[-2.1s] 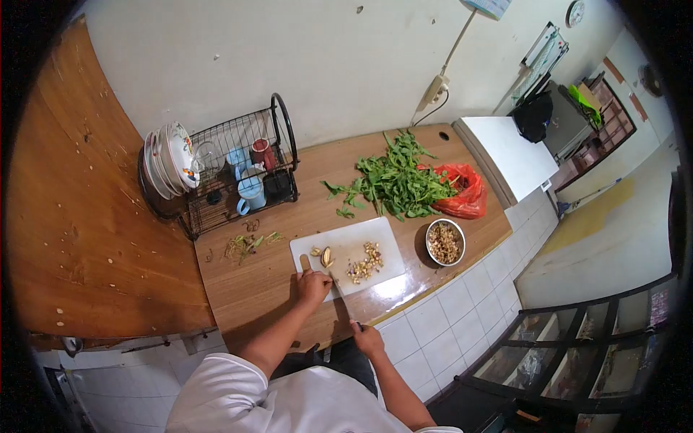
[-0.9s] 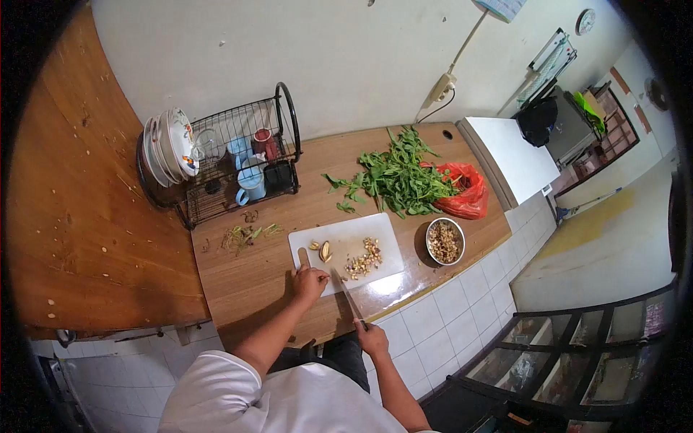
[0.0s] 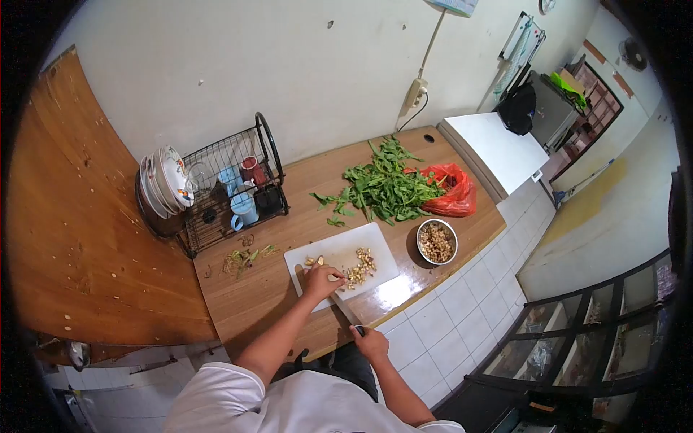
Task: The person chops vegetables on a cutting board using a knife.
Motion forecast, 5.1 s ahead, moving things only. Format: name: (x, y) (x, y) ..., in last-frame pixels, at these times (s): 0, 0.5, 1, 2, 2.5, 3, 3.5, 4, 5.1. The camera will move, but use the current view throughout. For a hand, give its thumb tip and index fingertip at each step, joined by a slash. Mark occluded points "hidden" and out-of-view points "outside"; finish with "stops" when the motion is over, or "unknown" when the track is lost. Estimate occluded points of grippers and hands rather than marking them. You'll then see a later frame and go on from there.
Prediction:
kitchen knife: (349, 313) (338, 306) (345, 309) (362, 303) (357, 304) (359, 306) (352, 300) (353, 306) (354, 311)
small ginger piece: (317, 268) (317, 268) (317, 268) (316, 269) (322, 271) (331, 282) (327, 287) stops
left hand: (344, 280)/(340, 277) (302, 300)/(298, 300) (315, 298)/(310, 295) (322, 275)/(319, 273) (327, 277)/(327, 269) (335, 288)/(334, 285) (333, 291)/(331, 288) (330, 290)/(327, 288) (328, 293)/(326, 291)
right hand: (352, 328)/(361, 334) (347, 325)/(355, 330) (354, 329)/(362, 335) (372, 320)/(378, 328) (370, 320)/(375, 327) (369, 320)/(370, 326) (363, 314)/(367, 325) (364, 320)/(368, 327) (362, 323)/(367, 331)

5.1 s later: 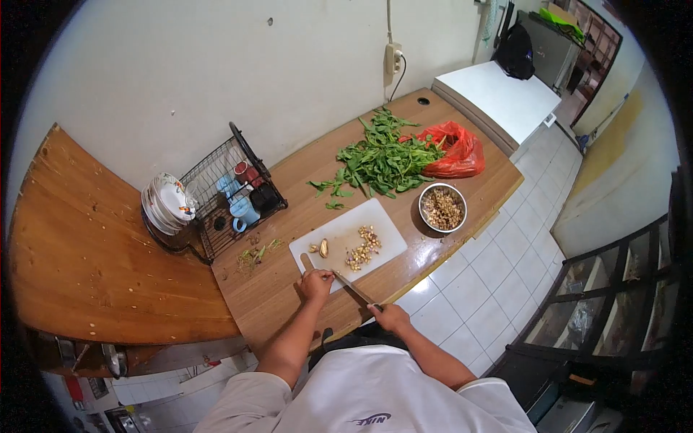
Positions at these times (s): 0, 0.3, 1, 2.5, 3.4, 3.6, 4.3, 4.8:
kitchen knife: (358, 292) (353, 290) (354, 296) (344, 289) (353, 285) (358, 289) (364, 294) (366, 294)
left hand: (333, 277)/(330, 275) (331, 280)/(329, 277) (330, 278)/(327, 277) (330, 278)/(329, 276) (328, 278)/(321, 273) (335, 273)/(333, 271) (337, 264)/(331, 259) (335, 266)/(334, 262)
right hand: (366, 304)/(377, 311) (362, 304)/(373, 312) (362, 309)/(373, 316) (351, 305)/(365, 313) (359, 304)/(373, 311) (364, 309)/(377, 315) (371, 317)/(384, 323) (374, 318)/(385, 325)

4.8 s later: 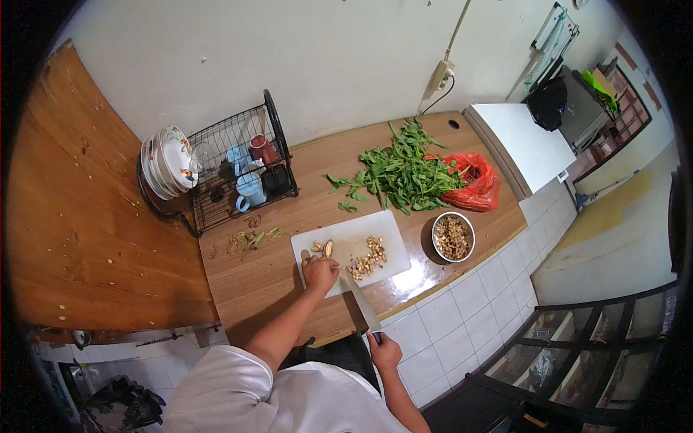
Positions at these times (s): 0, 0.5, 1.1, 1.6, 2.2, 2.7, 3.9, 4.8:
kitchen knife: (364, 306) (366, 308) (359, 313) (360, 318) (358, 313) (359, 310) (352, 301) (348, 306)
ginger slice: hidden hidden hidden hidden (329, 250) (331, 254) (329, 273) (333, 271)
left hand: (338, 271)/(337, 267) (332, 256)/(329, 251) (328, 256)/(320, 250) (324, 258)/(319, 255) (332, 254)/(328, 248) (335, 256)/(335, 251) (330, 278)/(332, 270) (333, 279)/(332, 267)
right hand: (368, 333)/(377, 340) (369, 334)/(377, 340) (361, 337)/(370, 343) (363, 343)/(371, 349) (360, 339)/(369, 344) (361, 335)/(370, 339) (353, 325)/(355, 335) (350, 324)/(347, 336)

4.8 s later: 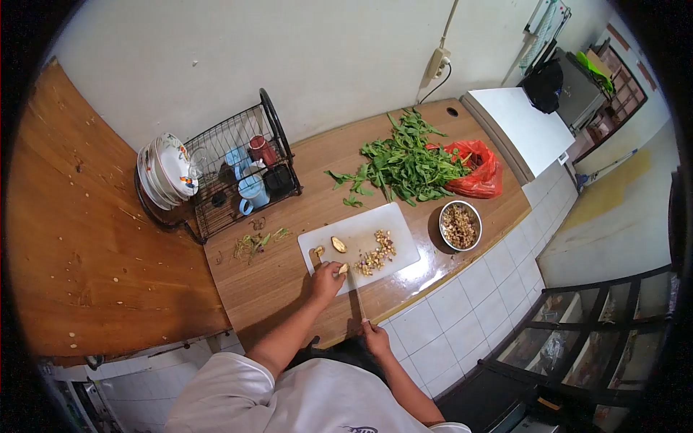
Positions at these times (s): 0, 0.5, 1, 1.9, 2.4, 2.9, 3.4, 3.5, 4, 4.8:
kitchen knife: (360, 302) (357, 301) (354, 288) (353, 289) (355, 291) (354, 299) (356, 297) (357, 298) (354, 305) (353, 304)
left hand: (343, 276)/(342, 264) (346, 270)/(345, 267) (345, 271)/(344, 266) (344, 277)/(342, 271) (343, 281)/(340, 270) (342, 282)/(339, 274) (340, 279)/(337, 274) (341, 279)/(337, 274) (339, 282)/(336, 277) (337, 282)/(334, 279)
right hand: (363, 320)/(361, 332) (362, 319)/(361, 333) (358, 307)/(360, 321) (357, 308)/(362, 313) (359, 310)/(365, 319) (361, 317)/(364, 326) (360, 316)/(365, 322) (363, 318)/(367, 323) (360, 322)/(363, 335) (360, 322)/(366, 325)

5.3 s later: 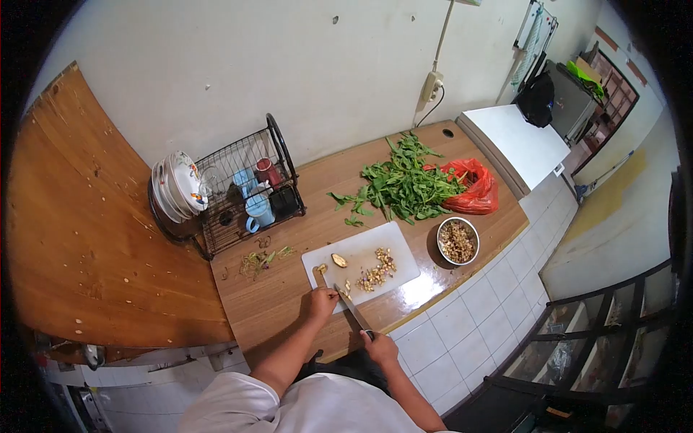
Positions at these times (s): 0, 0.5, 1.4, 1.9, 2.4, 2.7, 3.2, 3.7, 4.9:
kitchen knife: (354, 311) (366, 305) (384, 322) (372, 312) (368, 315) (370, 325) (379, 321) (366, 318) (361, 313)
ginger slice: (336, 292) (329, 285) (346, 286) (346, 285) (348, 285) (349, 284) (346, 290) (348, 286) (349, 284)
left hand: (339, 297)/(337, 294) (338, 284)/(336, 278) (339, 293)/(348, 285) stops
right hand: (361, 331)/(370, 340) (372, 326)/(385, 329) (391, 350)/(403, 351) (375, 335)/(384, 339) (374, 338)/(373, 354) (376, 349)/(376, 364) (382, 340)/(375, 358) (371, 336)/(369, 353) (366, 330)/(363, 344)

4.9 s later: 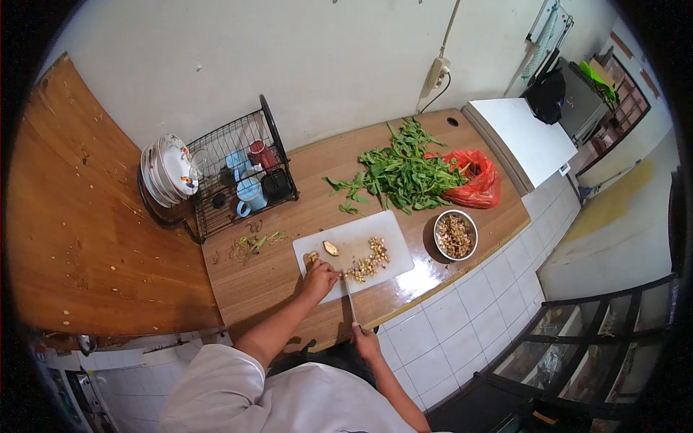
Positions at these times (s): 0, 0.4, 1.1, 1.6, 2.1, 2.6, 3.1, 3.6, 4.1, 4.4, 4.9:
kitchen knife: (351, 304) (348, 308) (350, 299) (346, 307) (344, 300) (345, 306) (343, 296) (346, 302) (348, 294) (357, 299) (366, 310)
left hand: (336, 278)/(338, 276) (336, 279)/(336, 275) (337, 280)/(335, 276) (333, 280)/(333, 274) (333, 278)/(333, 274) (331, 279)/(328, 275) (334, 280)/(331, 276) (326, 272)/(326, 268) (316, 272)/(313, 268) (338, 274)/(334, 264) (342, 266)/(339, 262)
right hand: (354, 322)/(351, 336) (354, 327)/(352, 346) (355, 320)/(355, 327) (353, 326)/(352, 346) (352, 319)/(351, 330) (350, 323)/(352, 338) (346, 316)/(352, 324) (354, 324)/(357, 340) (352, 315)/(355, 325) (359, 321)/(370, 328) (368, 334)/(377, 338)

